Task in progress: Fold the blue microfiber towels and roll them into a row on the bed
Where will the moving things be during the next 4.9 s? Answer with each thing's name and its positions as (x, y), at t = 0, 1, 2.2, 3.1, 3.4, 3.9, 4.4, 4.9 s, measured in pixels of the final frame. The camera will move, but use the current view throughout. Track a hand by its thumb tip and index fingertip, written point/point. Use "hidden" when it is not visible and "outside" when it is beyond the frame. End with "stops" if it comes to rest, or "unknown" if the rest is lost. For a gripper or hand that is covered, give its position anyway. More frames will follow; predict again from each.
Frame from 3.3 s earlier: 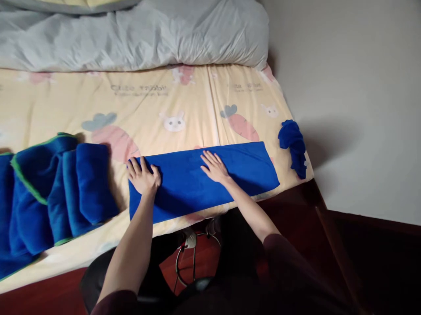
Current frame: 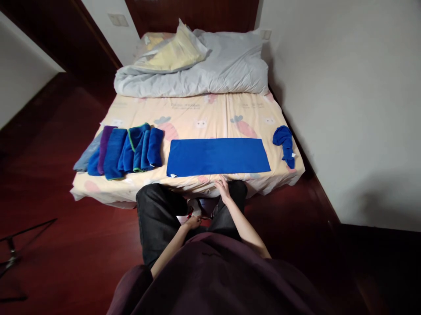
flat blue microfiber towel: (218, 157) (218, 157) (217, 158) (220, 153) (222, 148) (226, 124) (212, 126) (210, 130)
left hand: (200, 221)/(203, 220) (210, 206)/(212, 209) (224, 139)/(225, 140) (224, 129)/(226, 129) (225, 118)/(227, 119) (204, 87)/(204, 77) (170, 77)/(167, 71) (171, 89)/(168, 78)
right hand: (215, 182)/(217, 175) (218, 181)/(218, 174) (221, 171)/(222, 175) (223, 171)/(226, 175) (228, 168)/(230, 168) (262, 128)/(266, 125) (268, 103)/(270, 101) (260, 109)/(268, 104)

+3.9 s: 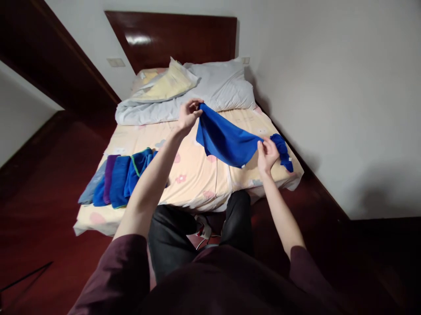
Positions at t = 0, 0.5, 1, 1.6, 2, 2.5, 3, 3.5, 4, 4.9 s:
flat blue microfiber towel: (227, 140) (217, 143) (216, 147) (213, 150) (204, 163) (201, 175) (195, 139) (206, 169) (206, 169) (207, 173)
left hand: (204, 111)/(203, 104) (176, 109)/(173, 104) (179, 118)/(175, 110) (175, 122)/(170, 118) (165, 141)/(157, 137) (159, 158)/(155, 157) (165, 126)/(161, 127) (189, 192)/(189, 189) (187, 195)/(185, 192) (190, 175)/(186, 174)
right hand: (260, 140)/(262, 137) (262, 120)/(263, 117) (256, 125)/(262, 120) (254, 133)/(260, 130) (248, 140)/(253, 139) (239, 150)/(245, 148) (227, 125)/(232, 126) (227, 181)/(229, 182) (227, 182)/(234, 182) (225, 168)/(226, 170)

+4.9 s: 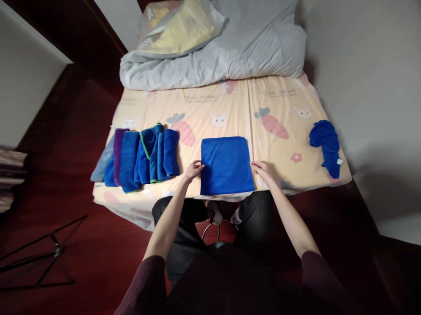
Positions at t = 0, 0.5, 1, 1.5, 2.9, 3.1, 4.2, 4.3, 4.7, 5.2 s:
left hand: (206, 165)/(202, 162) (205, 143)/(205, 142) (202, 138)/(203, 139) (203, 142)/(204, 141) (205, 189)/(202, 177) (201, 215)/(202, 200) (205, 189)/(201, 182) (205, 188)/(202, 183) (203, 186)/(201, 186) (202, 187)/(200, 191)
right hand: (250, 164)/(250, 164) (242, 142)/(243, 140) (244, 137)/(243, 137) (238, 141)/(243, 138) (250, 177)/(253, 167) (254, 203)/(254, 193) (251, 188)/(250, 182) (251, 187)/(250, 181) (251, 186)/(250, 182) (251, 185)/(253, 188)

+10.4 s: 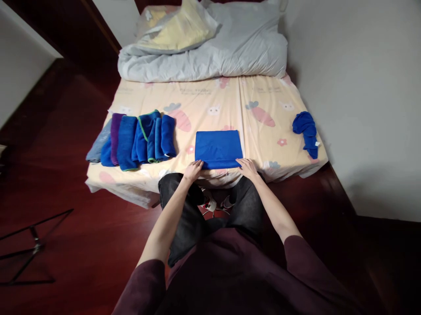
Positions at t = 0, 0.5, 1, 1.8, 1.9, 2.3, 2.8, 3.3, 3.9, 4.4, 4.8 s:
left hand: (200, 171)/(205, 164) (195, 168)/(201, 164) (198, 164)/(197, 161) (195, 164)/(195, 164) (195, 164)/(195, 164) (194, 164)/(195, 163) (195, 165)/(195, 165) (197, 165)/(197, 160) (198, 175)/(205, 162) (197, 170)/(205, 163) (195, 171)/(200, 165)
right hand: (239, 168)/(234, 161) (243, 165)/(237, 161) (241, 162)/(242, 160) (241, 160)/(242, 162) (241, 161)/(242, 162) (242, 161)/(241, 160) (241, 161)/(241, 161) (239, 162)/(235, 156) (234, 169)/(228, 161) (240, 167)/(233, 160) (240, 168)/(234, 161)

